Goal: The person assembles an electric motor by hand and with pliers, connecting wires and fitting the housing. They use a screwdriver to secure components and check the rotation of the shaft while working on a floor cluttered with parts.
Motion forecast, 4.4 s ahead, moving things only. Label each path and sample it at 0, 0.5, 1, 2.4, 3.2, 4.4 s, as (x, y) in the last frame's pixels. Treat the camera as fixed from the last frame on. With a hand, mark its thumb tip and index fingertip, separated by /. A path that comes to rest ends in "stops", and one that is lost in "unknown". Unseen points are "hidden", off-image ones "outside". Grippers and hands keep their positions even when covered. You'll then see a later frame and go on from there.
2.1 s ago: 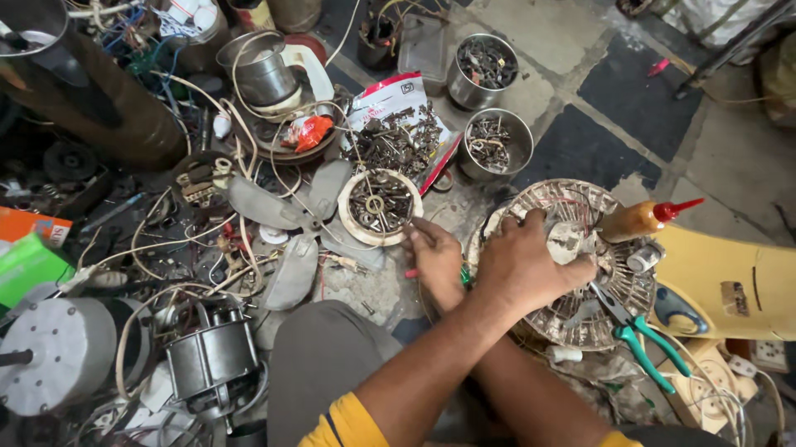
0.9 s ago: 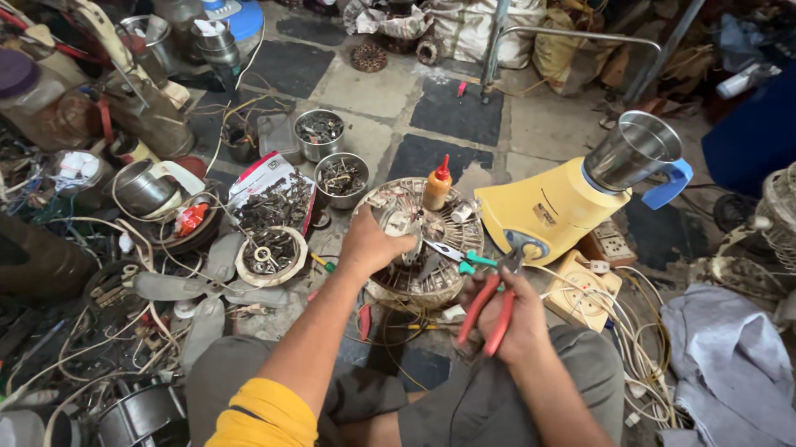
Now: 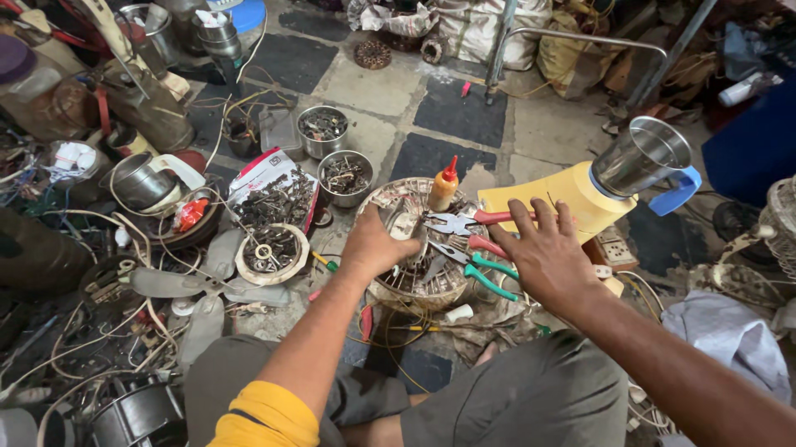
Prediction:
red-handled combination pliers: (479, 227) (473, 230) (474, 233) (472, 240) (468, 281) (467, 282)
right hand: (519, 253)/(491, 219) (518, 259)/(492, 233) (519, 269)/(494, 238) (519, 278)/(497, 254) (513, 307)/(480, 278) (512, 312)/(483, 280)

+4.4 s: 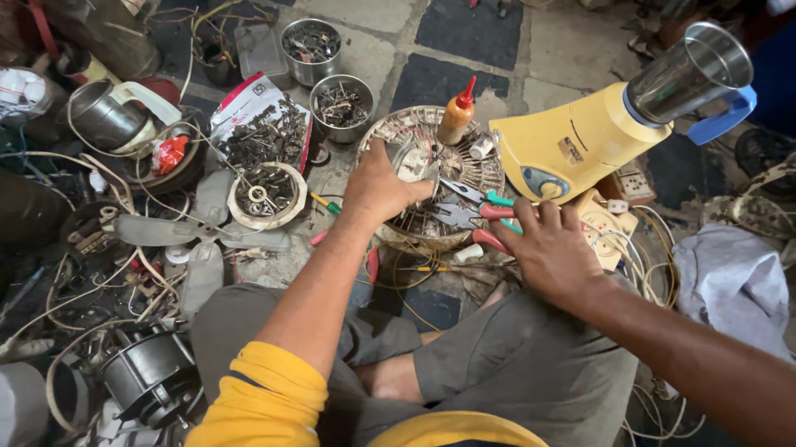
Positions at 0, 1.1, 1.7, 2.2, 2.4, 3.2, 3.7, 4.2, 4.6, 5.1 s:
metal electric motor: (410, 161) (411, 163) (404, 176) (398, 182) (396, 182) (401, 183) (416, 189) (417, 191) (422, 187) (423, 187)
red-handled combination pliers: (479, 221) (479, 228) (477, 233) (475, 235) (500, 228) (468, 220) (464, 253) (445, 265) (478, 191) (479, 189)
left hand: (429, 190)/(379, 135) (428, 190)/(379, 137) (354, 151)/(364, 162) (367, 167)/(366, 178) (362, 168)/(364, 170) (364, 152)/(368, 172) (381, 163)/(379, 173) (376, 165)/(379, 164) (376, 164)/(382, 176) (378, 170)/(381, 169)
right hand: (527, 252)/(497, 219) (521, 262)/(497, 233) (519, 275)/(488, 237) (517, 279)/(489, 241) (506, 273)/(507, 232) (441, 249)/(451, 226) (428, 266)/(440, 252) (414, 284)/(422, 272) (435, 202)/(451, 189) (439, 200)/(450, 187)

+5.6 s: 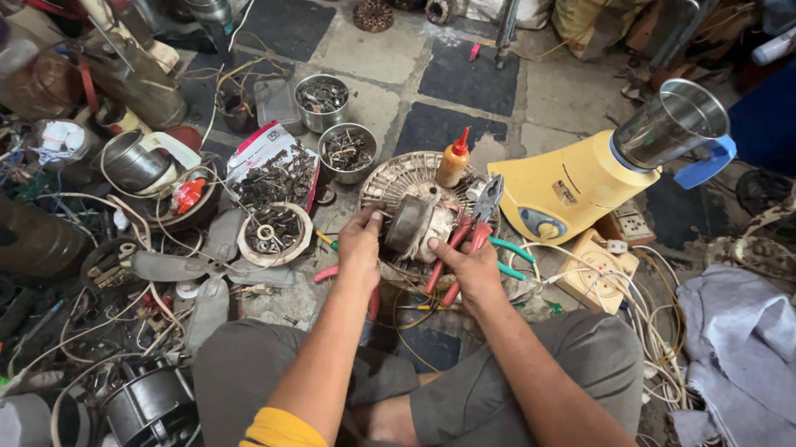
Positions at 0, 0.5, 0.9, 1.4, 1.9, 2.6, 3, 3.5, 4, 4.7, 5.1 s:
metal electric motor: (420, 228) (428, 226) (408, 207) stops
red-handled combination pliers: (473, 228) (480, 240) (481, 297) (481, 221) (478, 216) (477, 221) (478, 220) (483, 262) (469, 265) stops
left hand: (379, 213)/(383, 205) (452, 248)/(398, 196) (427, 229)/(386, 187) (416, 227)/(380, 180) (417, 227)/(381, 179) stops
right hand: (434, 242)/(445, 225) (457, 253)/(465, 240) (488, 345)/(490, 307) (513, 247)/(493, 219) (517, 235)/(501, 211) (520, 249)/(511, 225) (516, 259)/(501, 216) (527, 289)/(502, 257) (513, 290)/(496, 262) (506, 288)/(494, 266) (509, 304)/(488, 264)

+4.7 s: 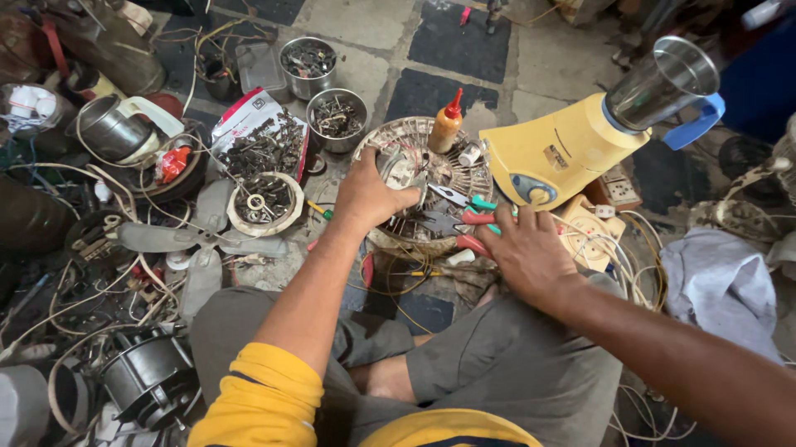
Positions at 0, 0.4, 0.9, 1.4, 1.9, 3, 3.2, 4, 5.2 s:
metal electric motor: (398, 169) (399, 169) (403, 183) (395, 195) (393, 202) (391, 196) (400, 201) (404, 196) (382, 209)
red-handled combination pliers: (461, 228) (462, 230) (441, 302) (442, 288) stops
left hand: (416, 194)/(369, 144) (415, 194)/(373, 143) (396, 169)/(381, 147) (326, 190)/(403, 178) (321, 197)/(400, 185) (337, 192)/(408, 191) (345, 193)/(415, 192) (353, 194)/(419, 195) (400, 228)/(348, 197)
right hand: (500, 250)/(489, 228) (503, 265)/(482, 227) (461, 323)/(442, 292) (466, 223)/(464, 210) (474, 222)/(468, 214) (480, 208)/(468, 210) (461, 214)/(454, 220) (462, 204)/(459, 206) (417, 245)/(435, 191)

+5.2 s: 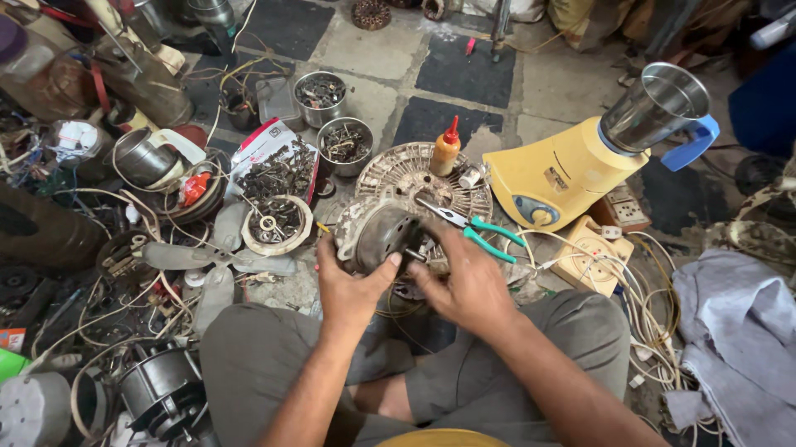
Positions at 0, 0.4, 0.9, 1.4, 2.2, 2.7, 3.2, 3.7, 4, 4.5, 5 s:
metal electric motor: (378, 236) (383, 231) (380, 233) (397, 234) (389, 235) (387, 231) (384, 226) (377, 228) (370, 225) (436, 185) (429, 215)
left hand: (396, 253)/(347, 225) (401, 256)/(353, 225) (400, 252)/(354, 225) (405, 248)/(364, 218) (395, 248)/(356, 219) (402, 252)/(358, 219) (403, 257)/(356, 220) (397, 253)/(349, 220) (387, 246)/(340, 219) (400, 195)/(392, 173) (246, 259)/(242, 254)
right hand: (410, 270)/(426, 219) (417, 255)/(431, 269) (424, 264)/(427, 252) (427, 251)/(435, 255) (428, 273)/(429, 260) (416, 252)/(427, 255) (427, 242)/(427, 275) (394, 248)/(414, 247) (468, 234)/(473, 247) (454, 207)/(460, 173) (425, 240)/(449, 185)

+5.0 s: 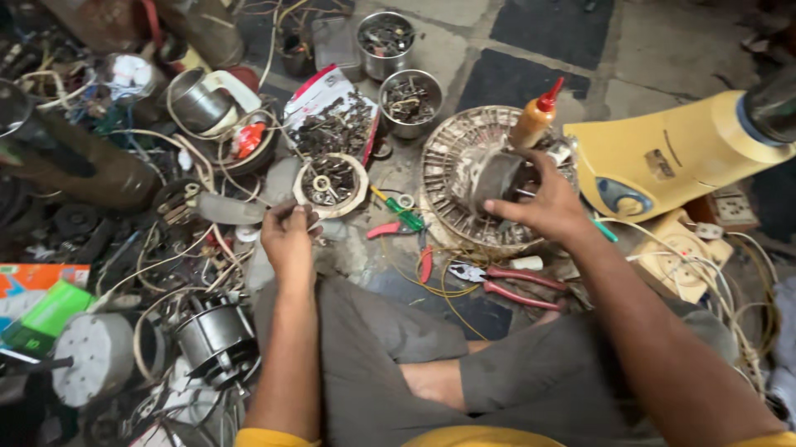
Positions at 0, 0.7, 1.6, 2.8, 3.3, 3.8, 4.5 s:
metal electric motor: (494, 180) (488, 195) stops
short thin wire piece: hidden hidden (432, 284) (474, 265) (497, 283) (528, 229) (512, 219)
left hand: (298, 207)/(295, 202) (361, 222)/(361, 218) (410, 275)/(407, 270) (455, 269)/(450, 267) (405, 261)/(415, 269) (476, 217)/(449, 184) (473, 221)/(443, 183)
right hand: (488, 207)/(519, 149) (485, 233)/(521, 166) (468, 296)/(461, 284) (495, 290)/(486, 282) (515, 296)/(521, 289) (542, 242)/(547, 241) (521, 227)/(528, 222)

